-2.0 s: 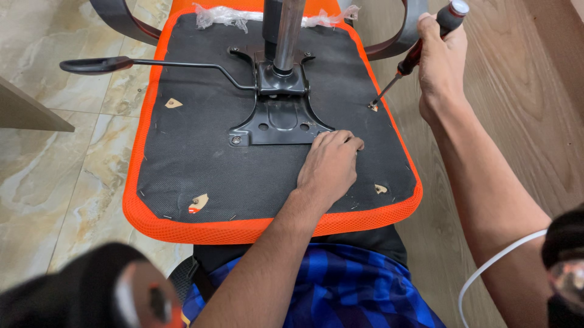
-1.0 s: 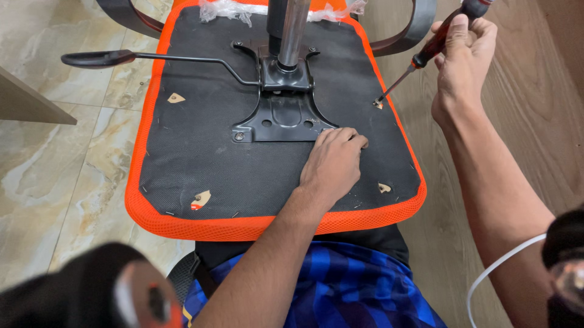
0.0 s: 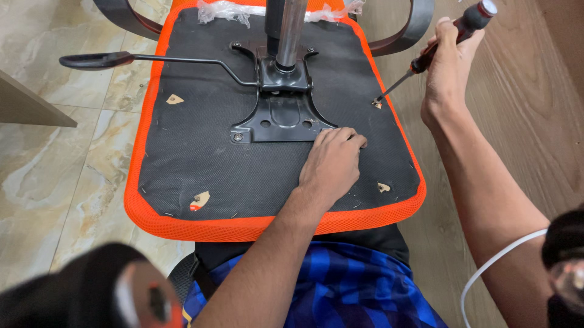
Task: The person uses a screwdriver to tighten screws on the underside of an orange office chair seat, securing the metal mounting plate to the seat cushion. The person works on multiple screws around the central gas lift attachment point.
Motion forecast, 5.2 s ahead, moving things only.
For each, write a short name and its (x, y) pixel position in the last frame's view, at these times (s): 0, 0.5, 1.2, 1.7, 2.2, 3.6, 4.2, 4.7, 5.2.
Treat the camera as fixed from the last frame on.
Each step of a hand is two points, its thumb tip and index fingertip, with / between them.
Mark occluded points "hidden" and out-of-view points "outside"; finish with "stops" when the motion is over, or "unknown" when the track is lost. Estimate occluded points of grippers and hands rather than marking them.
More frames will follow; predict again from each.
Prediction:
red and black screwdriver: (429, 56) (422, 46) (428, 55) (431, 51) (430, 49) stops
right hand: (443, 24)/(452, 23) (438, 23)/(448, 17) (434, 23)/(451, 28) (457, 35)/(453, 29) (431, 30)/(445, 30) (433, 22)/(450, 20) (439, 8)/(444, 25) (446, 16)/(448, 25) (435, 15)/(461, 14)

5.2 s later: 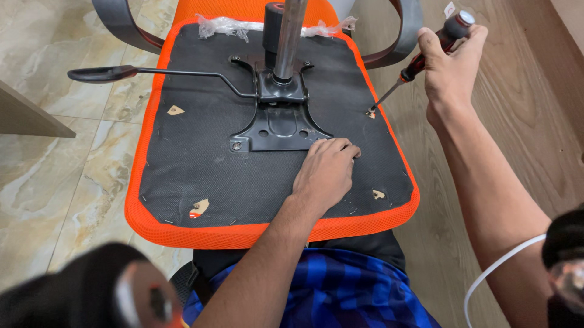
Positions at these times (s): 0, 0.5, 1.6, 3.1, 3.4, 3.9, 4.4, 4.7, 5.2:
red and black screwdriver: (418, 65) (416, 65) (418, 65) (336, 117) stops
left hand: (352, 160)/(357, 154) (351, 161)/(358, 154) (352, 161)/(357, 153) (320, 131)/(315, 133) (322, 132)/(316, 134) stops
right hand: (425, 32)/(450, 31) (425, 27)/(424, 43) (429, 29)/(431, 39) (375, 106)/(379, 103) (374, 110)/(373, 106) (374, 112)/(374, 110) (373, 113)/(373, 106) (371, 112)/(381, 104) (372, 111)/(378, 100)

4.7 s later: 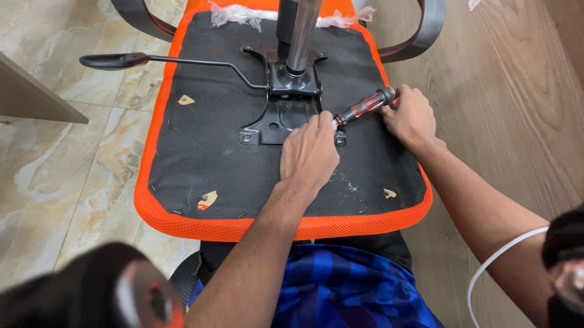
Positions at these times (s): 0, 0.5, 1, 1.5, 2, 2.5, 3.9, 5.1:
red and black screwdriver: (349, 115) (349, 115) (349, 115) (348, 116) (348, 116) (349, 116) (324, 105) (304, 100)
left hand: (333, 128)/(327, 131) (332, 128)/(327, 131) (333, 127)/(327, 131) (332, 128)/(328, 131) (332, 129)/(327, 132) (333, 127)/(327, 132) (328, 114)/(315, 121) (298, 117)/(290, 112)
right hand: (385, 107)/(395, 98) (385, 106)/(392, 94) (383, 107)/(389, 92) (388, 104)/(384, 97) (388, 107)/(384, 106) (388, 106)/(388, 100) (357, 97)/(355, 95) (316, 107)/(300, 86)

